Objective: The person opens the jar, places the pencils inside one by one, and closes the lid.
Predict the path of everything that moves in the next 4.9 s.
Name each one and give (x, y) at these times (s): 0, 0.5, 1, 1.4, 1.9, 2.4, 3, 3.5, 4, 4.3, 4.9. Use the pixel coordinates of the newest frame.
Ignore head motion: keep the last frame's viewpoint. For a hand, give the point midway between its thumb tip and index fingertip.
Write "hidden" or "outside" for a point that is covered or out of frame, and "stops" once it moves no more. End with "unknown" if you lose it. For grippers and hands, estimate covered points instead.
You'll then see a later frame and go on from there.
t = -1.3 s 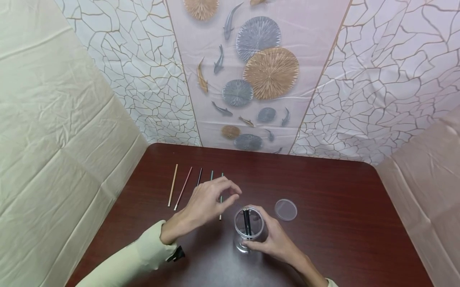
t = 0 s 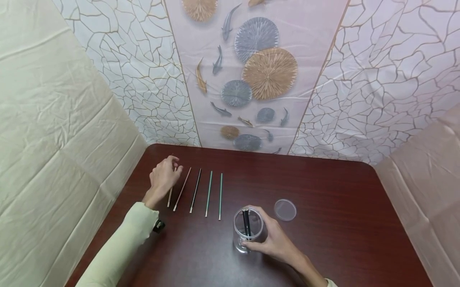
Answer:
yellow pencil: (171, 190) (171, 190) (171, 190) (172, 187) (172, 186) (170, 178) (179, 165) (195, 159) (216, 166) (227, 170) (239, 186)
left hand: (185, 163) (178, 171) (179, 175) (179, 176) (178, 177) (176, 169) (185, 156) (201, 150) (220, 157) (229, 162) (242, 179)

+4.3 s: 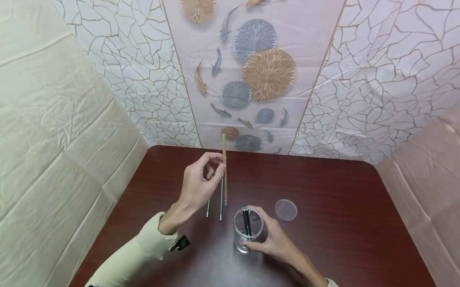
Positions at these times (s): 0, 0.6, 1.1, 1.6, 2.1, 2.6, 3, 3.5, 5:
yellow pencil: (225, 170) (238, 185) (242, 202) (242, 215) (252, 228) stops
left hand: (229, 162) (241, 179) (244, 194) (245, 197) (244, 195) (232, 181) (216, 173) (202, 173) (192, 182)

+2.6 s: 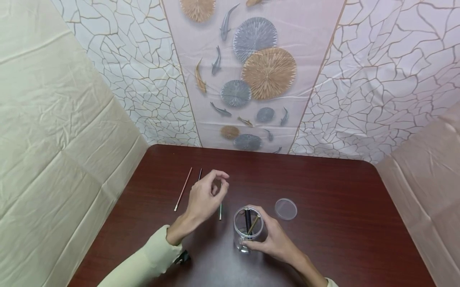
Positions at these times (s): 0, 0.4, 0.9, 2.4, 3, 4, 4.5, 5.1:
red pencil: (183, 189) hidden hidden (185, 184) (184, 175) (213, 167) (228, 177) (243, 198)
left hand: (232, 180) (216, 172) (202, 172) (191, 182) (190, 171) (219, 161) (232, 174) (247, 193)

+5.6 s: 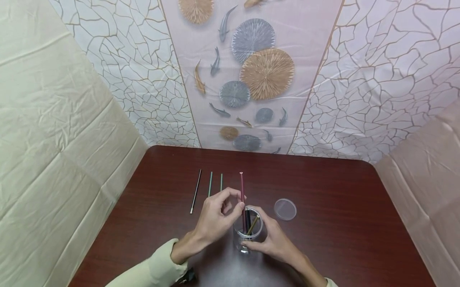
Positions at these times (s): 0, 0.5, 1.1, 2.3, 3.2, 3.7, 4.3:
red pencil: (243, 206) (242, 208) (243, 217) (240, 224) stops
left hand: (248, 201) (246, 204) (247, 209) (235, 190) (210, 177) (205, 180) (204, 181)

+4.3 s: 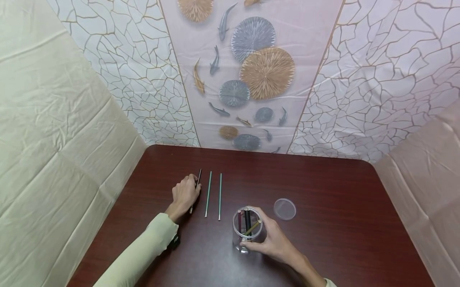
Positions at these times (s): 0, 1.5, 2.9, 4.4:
dark blue pencil: (195, 191) (206, 171) (234, 183) (245, 210)
left hand: (204, 181) (212, 162) (236, 179) (247, 203)

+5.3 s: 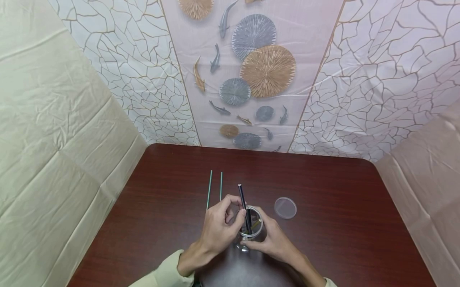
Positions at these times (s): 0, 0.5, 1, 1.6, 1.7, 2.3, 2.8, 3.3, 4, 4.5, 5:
dark blue pencil: (245, 213) (239, 225) stops
green pencil: (209, 193) (209, 193) (209, 193) (209, 193) (209, 193) (209, 193) (210, 192) (209, 192) (208, 180) (215, 172) (221, 169)
left hand: (248, 207) (244, 200) (238, 193) (220, 173) (218, 172) (216, 181) (216, 185) (215, 185) (213, 174) (218, 166) (222, 165)

